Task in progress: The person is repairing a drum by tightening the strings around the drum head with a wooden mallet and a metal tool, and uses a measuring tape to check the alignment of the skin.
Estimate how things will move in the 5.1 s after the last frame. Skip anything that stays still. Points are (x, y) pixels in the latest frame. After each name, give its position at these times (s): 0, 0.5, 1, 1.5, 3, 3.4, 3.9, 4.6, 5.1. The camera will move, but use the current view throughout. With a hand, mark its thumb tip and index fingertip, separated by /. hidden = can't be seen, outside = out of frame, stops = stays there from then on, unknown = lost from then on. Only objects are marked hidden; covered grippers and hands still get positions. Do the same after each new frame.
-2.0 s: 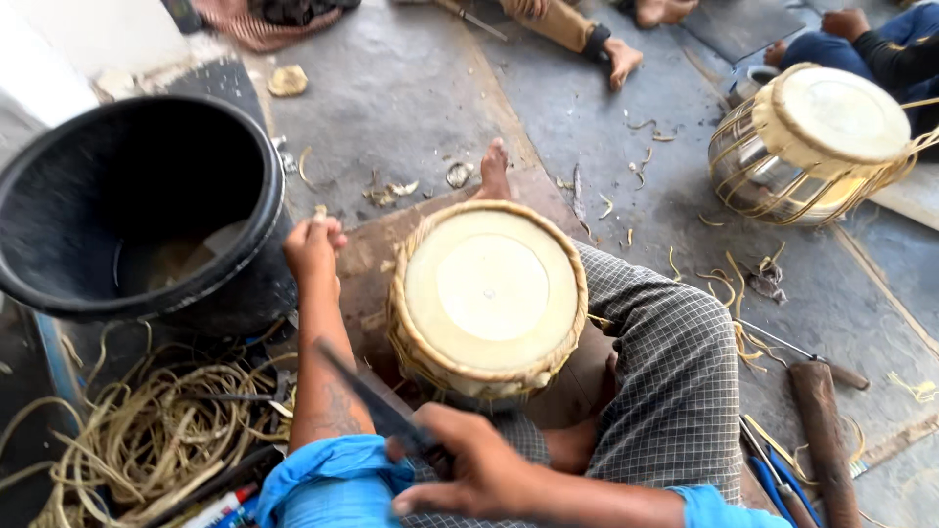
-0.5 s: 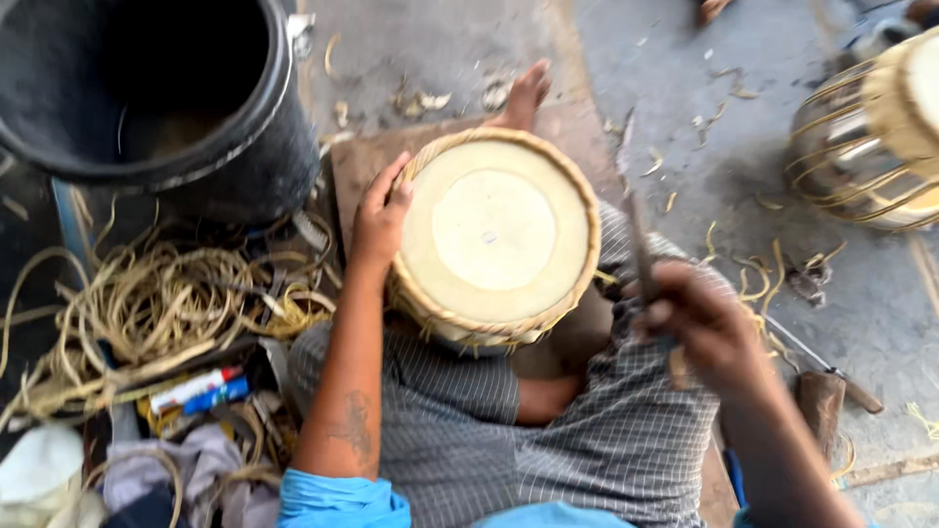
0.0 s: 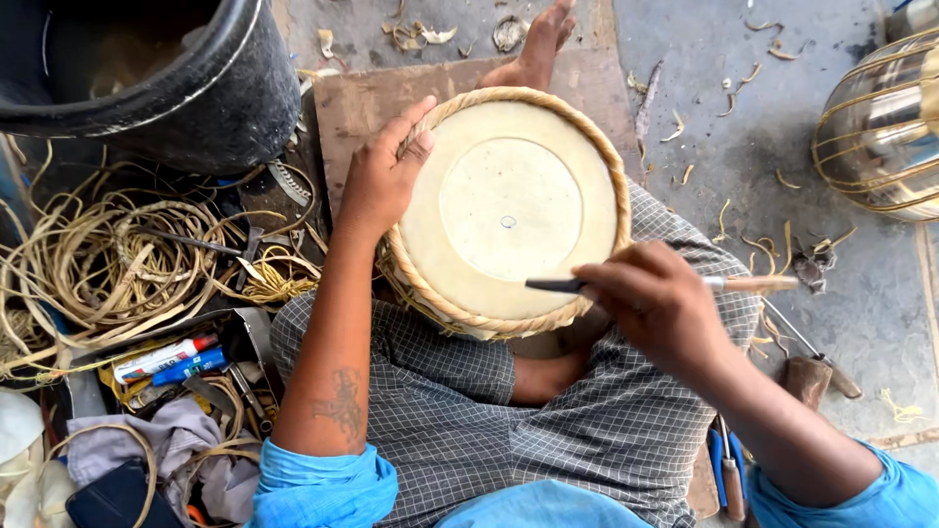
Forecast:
drum with cream skin head and braided rim: (506, 214) (505, 205) (511, 222) (512, 207) (520, 231) (503, 224) (503, 215) (506, 230) (507, 231)
scraping knife with wooden handle: (663, 285) (637, 257) (626, 308) (633, 298) (622, 242) (622, 304) (602, 293) (606, 226) (613, 233)
left hand: (433, 134)/(428, 99) (436, 136)/(429, 99) (432, 146)/(422, 112) (448, 114)/(432, 69) (421, 173)/(417, 139) (439, 135)/(441, 101) (427, 143)/(427, 110) (431, 141)/(434, 103) (408, 156)/(398, 115)
right hand: (599, 304)/(587, 279) (551, 281)/(536, 263) (535, 298)/(525, 283) (558, 314)/(551, 297) (531, 259)/(531, 258) (536, 322)/(527, 303) (520, 298)/(508, 282) (527, 226)/(524, 218) (536, 234)/(529, 221)

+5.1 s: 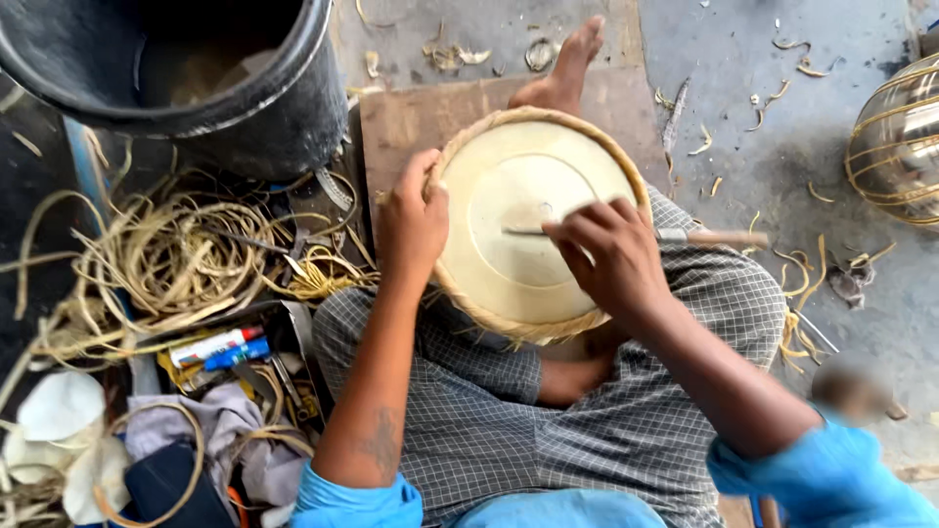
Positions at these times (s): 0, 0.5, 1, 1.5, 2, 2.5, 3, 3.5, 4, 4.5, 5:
scraping knife with wooden handle: (637, 236) (632, 241) (635, 245) (645, 242) (659, 251) (643, 249) (639, 261) (634, 238) stops
left hand: (442, 166)/(434, 130) (455, 171)/(455, 141) (439, 182)/(423, 149) (464, 161)/(464, 129) (456, 163)/(441, 128) (452, 163)/(454, 130) (440, 161)/(425, 125) (455, 154)/(458, 125) (440, 161)/(428, 131) (448, 166)/(448, 142) (436, 190)/(424, 165)
right hand: (562, 238)/(555, 225) (554, 242)/(548, 230) (559, 248)/(550, 234) (564, 248)/(561, 241) (573, 257)/(563, 243) (563, 267)/(557, 259) (566, 272)/(556, 261) (553, 249)/(543, 236) (556, 240)/(546, 229) stops

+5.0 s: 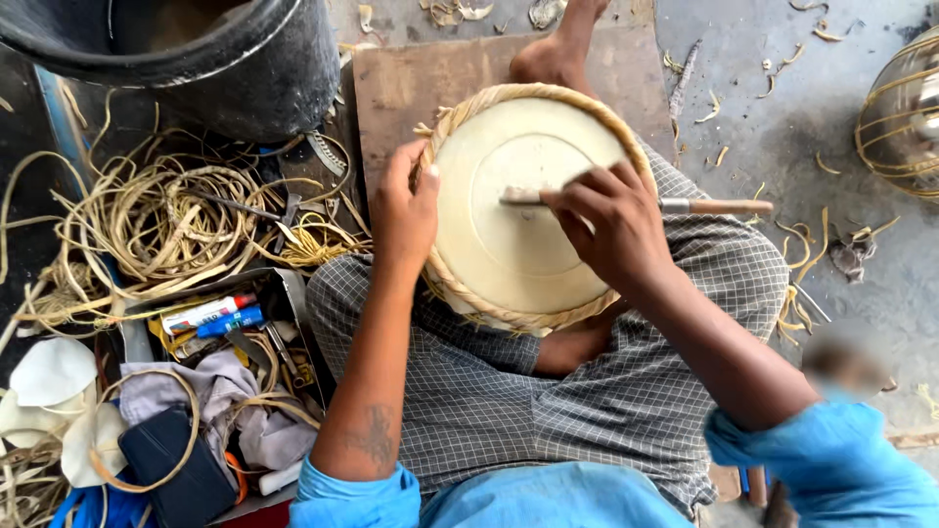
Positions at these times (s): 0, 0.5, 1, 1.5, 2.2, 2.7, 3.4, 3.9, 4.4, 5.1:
scraping knife with wooden handle: (640, 205) (639, 210) (635, 214) (625, 221) (680, 267) (643, 289) (613, 208) (637, 33) (686, 28) (771, 20)
left hand: (433, 151)/(421, 124) (463, 125)/(460, 100) (446, 149)/(435, 121) (464, 124)/(468, 91) (449, 141)/(446, 105) (442, 145)/(442, 110) (422, 169)/(410, 130) (440, 156)/(438, 128) (420, 163)/(415, 131) (451, 149)/(442, 120)
right hand: (556, 210)/(549, 198) (560, 217)/(548, 203) (556, 215)/(543, 199) (547, 231)/(533, 207) (588, 305)/(566, 287) (572, 312)/(552, 289) (542, 227)/(537, 221) (594, 109)/(567, 73) unknown

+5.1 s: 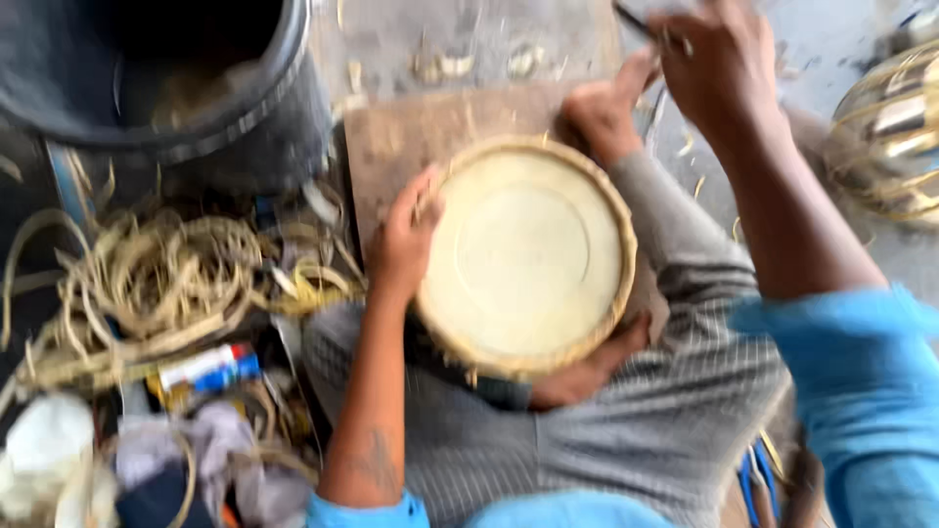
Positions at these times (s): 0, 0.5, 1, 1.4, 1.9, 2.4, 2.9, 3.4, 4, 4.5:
drum with cream skin head and braided rim: (521, 257) (487, 255) (475, 233) (446, 249) (513, 269) (525, 274) (534, 274) (530, 278) (542, 269) (547, 280)
scraping knife with wooden handle: (719, 81) (815, 409) (717, 483) stops
small grey rag: (832, 277) (832, 277) (832, 277) (848, 285) (773, 247) (549, 176) (488, 327) (590, 306) (545, 272) (470, 238)
left hand: (441, 203)/(433, 177) (417, 206)/(415, 181) (418, 193)/(427, 171) (389, 201)/(388, 182) (422, 221)/(416, 198) (439, 238)/(423, 206) (426, 240)/(436, 204) (451, 254)/(445, 215) (465, 270)/(450, 225) (462, 274)/(448, 228)
right hand: (664, 58)/(664, 34) (835, 364)/(839, 346) (787, 398)/(801, 405) (859, 303)/(878, 296) (788, 267)/(799, 258) (578, 196)/(567, 176) (511, 339)/(497, 326) (598, 310)/(592, 311) (579, 283)/(565, 285) (506, 248)/(500, 239)

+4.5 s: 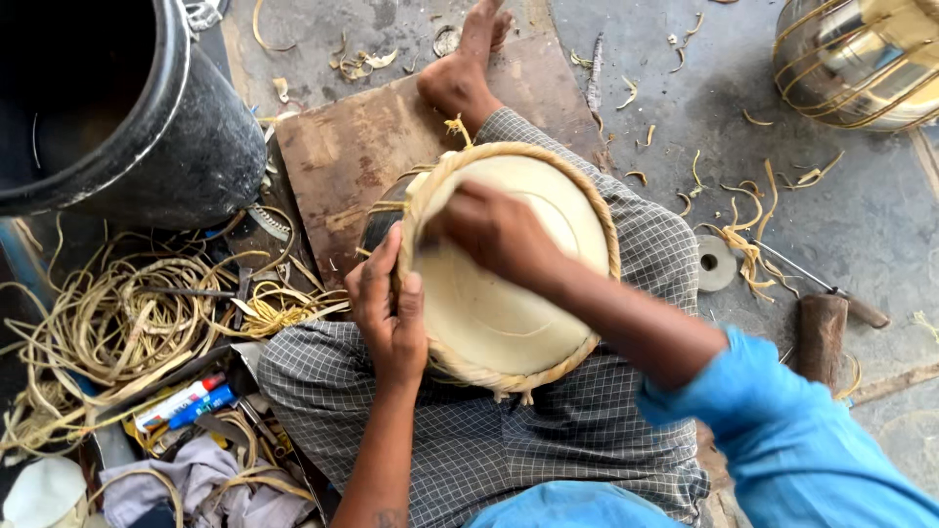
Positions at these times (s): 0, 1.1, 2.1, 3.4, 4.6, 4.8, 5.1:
small grey rag: (433, 235) (574, 206) (473, 264) (441, 299) (552, 367) (465, 321) (619, 283)
left hand: (415, 276)/(394, 232) (408, 273)/(389, 229) (428, 281)/(400, 235) (414, 284)/(397, 238) (426, 288)/(400, 239) (432, 292)/(403, 240) (417, 287)/(393, 239)
right hand: (464, 239)/(455, 232) (571, 206)/(578, 197) (494, 269)/(486, 262) (464, 307)/(461, 299) (554, 362)/(551, 356) (475, 318)/(473, 318) (613, 289)/(604, 301)

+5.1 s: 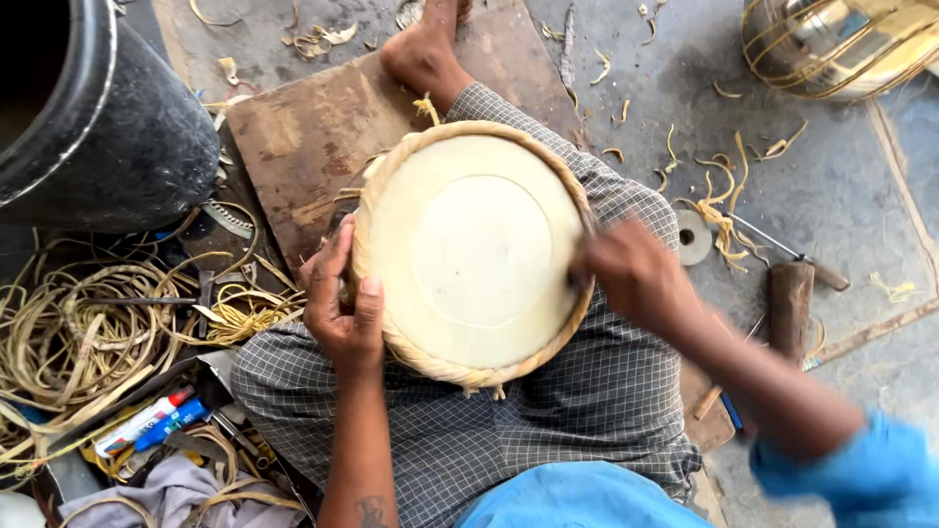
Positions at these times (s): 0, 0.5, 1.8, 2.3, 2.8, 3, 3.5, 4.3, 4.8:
drum with cream skin head and braided rim: (472, 254) (458, 261) (437, 240) (456, 263) (453, 265) (445, 256) (437, 280) (443, 270) (431, 277)
small grey rag: (582, 261) (449, 9) (580, 92) (550, 270) (577, 119) hidden hidden hidden hidden
left hand: (378, 282)/(349, 234) (355, 294)/(328, 245) (321, 258)/(309, 215) (343, 266)/(327, 224) (335, 268)/(325, 230) (327, 274)/(316, 231) (326, 292)/(319, 252) (383, 329)/(315, 278) (374, 355)/(311, 294)
right hand: (579, 267)/(571, 279) (458, 13)/(454, 5) (577, 101)/(565, 83) (546, 267)/(526, 268) (582, 136)/(585, 129) (691, 223)/(685, 196) outside (827, 186)/(735, 143) (503, 197)/(504, 169)

